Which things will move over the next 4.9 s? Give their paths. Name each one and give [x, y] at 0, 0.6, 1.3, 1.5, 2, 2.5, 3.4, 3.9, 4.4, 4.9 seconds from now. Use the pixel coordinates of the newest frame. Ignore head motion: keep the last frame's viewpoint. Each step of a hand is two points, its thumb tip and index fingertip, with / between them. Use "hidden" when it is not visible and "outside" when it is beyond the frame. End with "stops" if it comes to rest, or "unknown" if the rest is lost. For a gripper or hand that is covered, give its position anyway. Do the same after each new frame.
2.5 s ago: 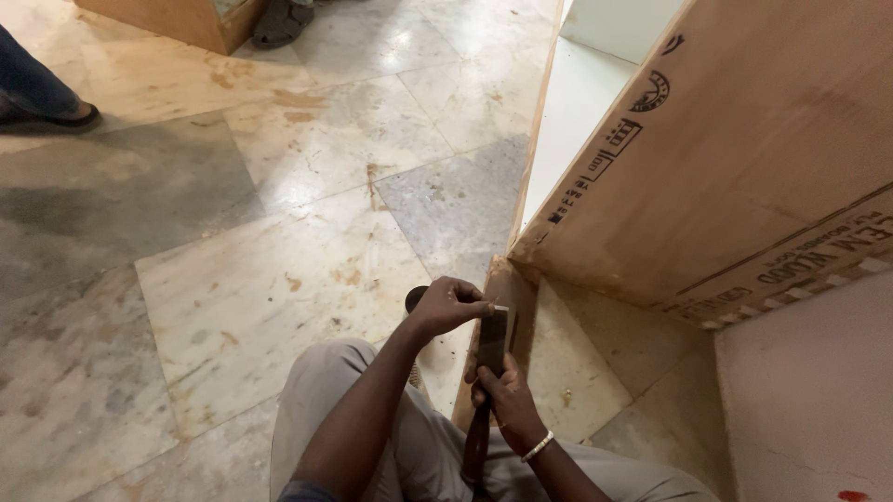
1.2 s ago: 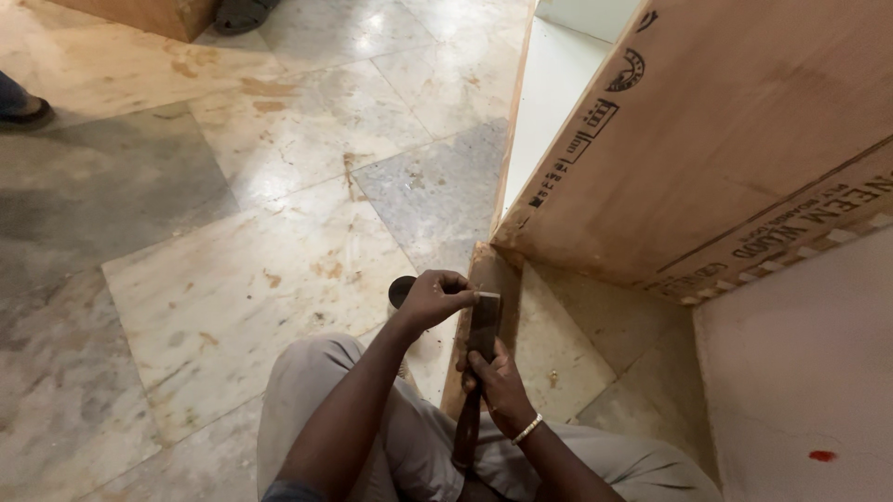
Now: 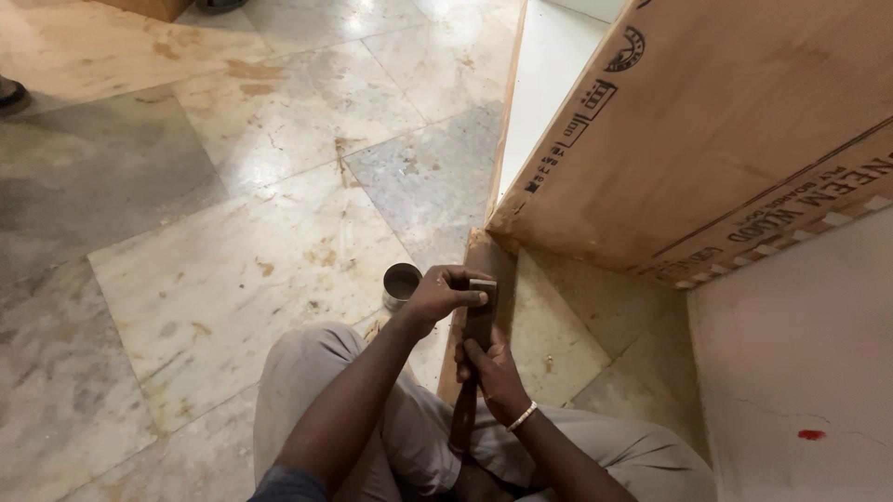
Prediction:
wide chisel with wooden handle: [472, 363] [467, 363] [468, 364] [470, 364] [469, 363] [468, 364] [493, 344] [477, 291] [443, 269] [468, 284]
left hand: [484, 300]/[491, 281] [477, 283]/[477, 282] [459, 285]/[457, 282] [461, 287]/[459, 284] [462, 293]/[464, 288] [459, 292]/[461, 282] [453, 280]/[454, 270] [384, 217]/[381, 208] [383, 219]/[383, 211] [394, 229]/[395, 220]
right hand: [466, 339]/[466, 329] [458, 346]/[456, 332] [463, 344]/[460, 335] [463, 345]/[461, 334] [462, 345]/[463, 340] [461, 347]/[462, 345] [480, 328]/[482, 324] [441, 287]/[430, 280] [387, 281]/[385, 265] [425, 293]/[436, 287]

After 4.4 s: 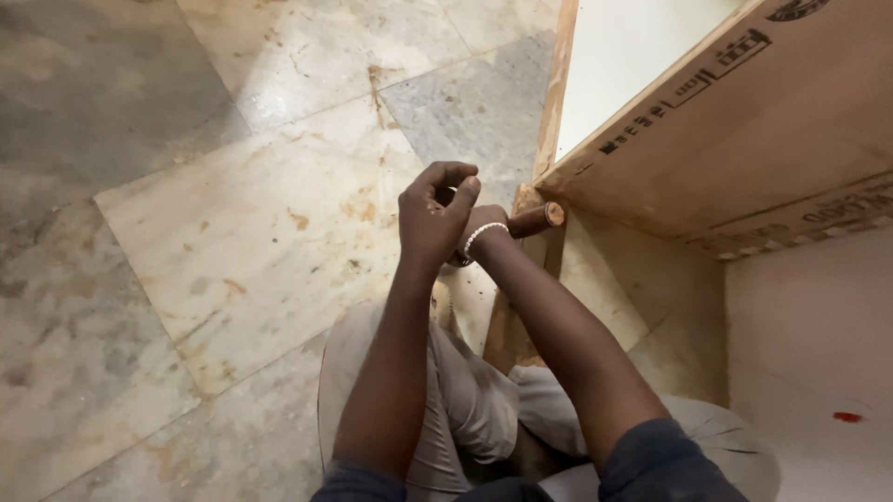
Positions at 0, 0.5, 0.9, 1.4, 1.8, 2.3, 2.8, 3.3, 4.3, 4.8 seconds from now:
wide chisel with wooden handle: [508, 230] [538, 249] [565, 274] [611, 292] [609, 296] [605, 291] [601, 288] [603, 294] [603, 293] [595, 306]
left hand: [472, 180]/[469, 170] [482, 192]/[480, 180] [490, 204]/[482, 189] [496, 228]/[489, 215] [502, 262]/[495, 242] [524, 331]/[527, 280] [525, 336]/[523, 283] [540, 331]/[524, 286] [543, 341]/[522, 280] [535, 354]/[515, 292]
right hand: [446, 241]/[441, 221] [490, 257]/[500, 250] [527, 262]/[529, 256] [591, 277]/[591, 297] [571, 296]/[569, 278] [562, 306]/[556, 277] [563, 306]/[547, 277] [556, 305]/[551, 281] [552, 301]/[544, 278] [548, 312]/[539, 292]

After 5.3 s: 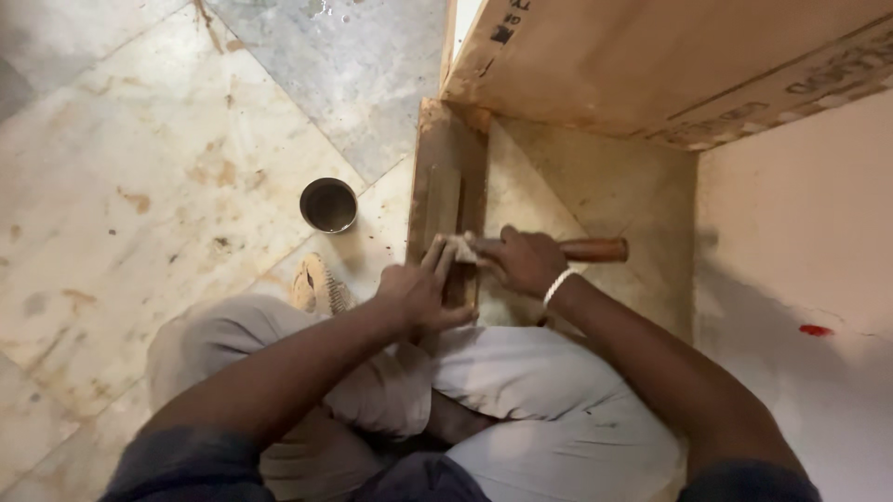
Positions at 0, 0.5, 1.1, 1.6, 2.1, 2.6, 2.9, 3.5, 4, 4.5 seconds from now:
wide chisel with wooden handle: [537, 250] [542, 251] [549, 243] [554, 240] [556, 243] [564, 276] [521, 252] [461, 307] stops
left hand: [473, 318]/[445, 241] [477, 306]/[452, 237] [480, 296]/[456, 229] [478, 310]/[459, 237] [479, 310]/[462, 232] [474, 334]/[463, 256] [451, 209]/[441, 163] [458, 245]/[472, 208] [462, 245]/[477, 201] [464, 246]/[480, 191]
right hand: [487, 264]/[471, 247] [487, 265]/[473, 239] [492, 253]/[483, 229] [498, 261]/[481, 233] [501, 260]/[490, 235] [506, 289]/[492, 262] [510, 277]/[500, 230] [470, 269]/[442, 268] stops

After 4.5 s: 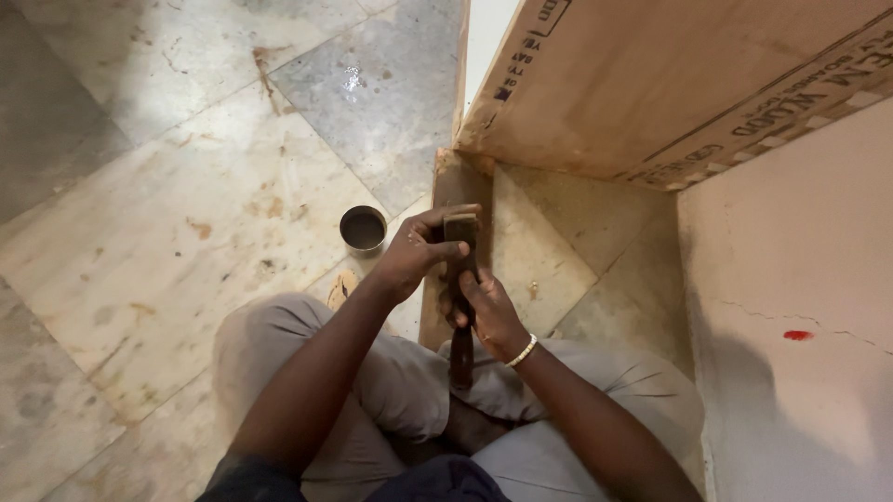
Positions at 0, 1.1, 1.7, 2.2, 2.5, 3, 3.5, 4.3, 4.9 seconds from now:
left hand: [462, 251]/[474, 210] [463, 230]/[469, 214] [461, 213]/[461, 217] [463, 217]/[466, 221] [463, 219]/[467, 222] [466, 215]/[470, 222] [461, 216]/[467, 220] [466, 226]/[472, 209] [464, 218]/[469, 218]
right hand: [468, 268]/[446, 275] [470, 279]/[454, 275] [468, 267]/[455, 270] [465, 277]/[446, 272] [460, 284]/[451, 276] [480, 295]/[479, 276] [463, 298]/[458, 283] stops

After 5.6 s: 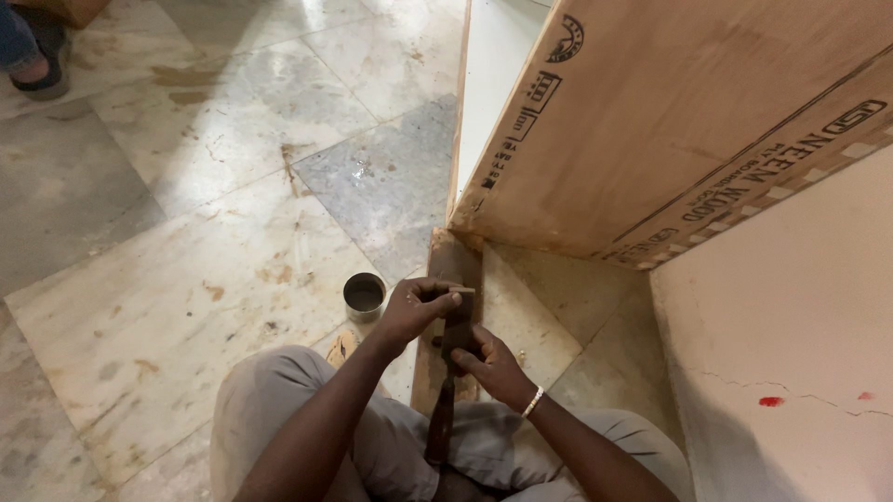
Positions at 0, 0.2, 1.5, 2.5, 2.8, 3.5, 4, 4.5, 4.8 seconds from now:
left hand: [456, 297]/[462, 288] [457, 301]/[463, 290] [456, 291]/[460, 285] [455, 281]/[460, 285] [451, 279]/[454, 281] [455, 281]/[455, 283] [463, 302]/[467, 287] [459, 299]/[463, 280] [458, 297]/[459, 278]

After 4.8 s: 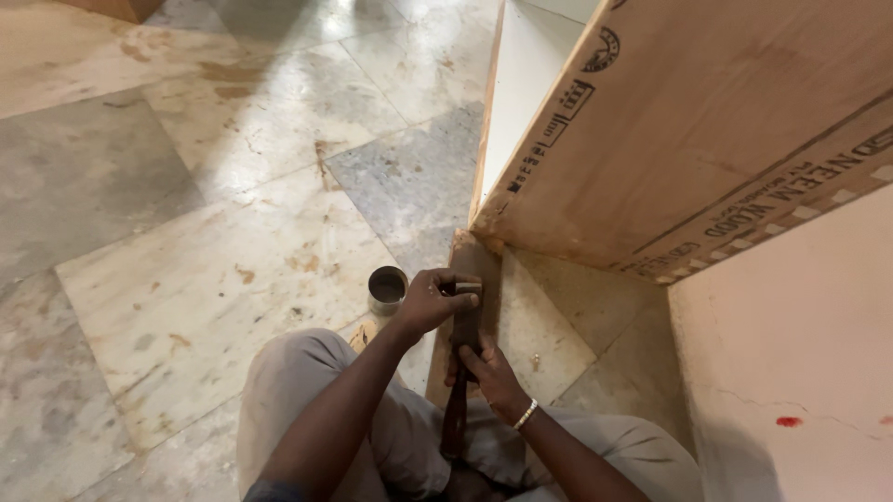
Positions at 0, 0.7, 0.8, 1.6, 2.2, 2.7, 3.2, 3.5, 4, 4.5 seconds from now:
left hand: [474, 299]/[477, 281] [472, 286]/[468, 287] [471, 286]/[468, 285] [469, 285]/[467, 285] [469, 287]/[465, 283] [470, 287]/[466, 284] [470, 287]/[465, 285] [468, 285]/[466, 284] [468, 287]/[465, 285] [442, 275]/[439, 271]

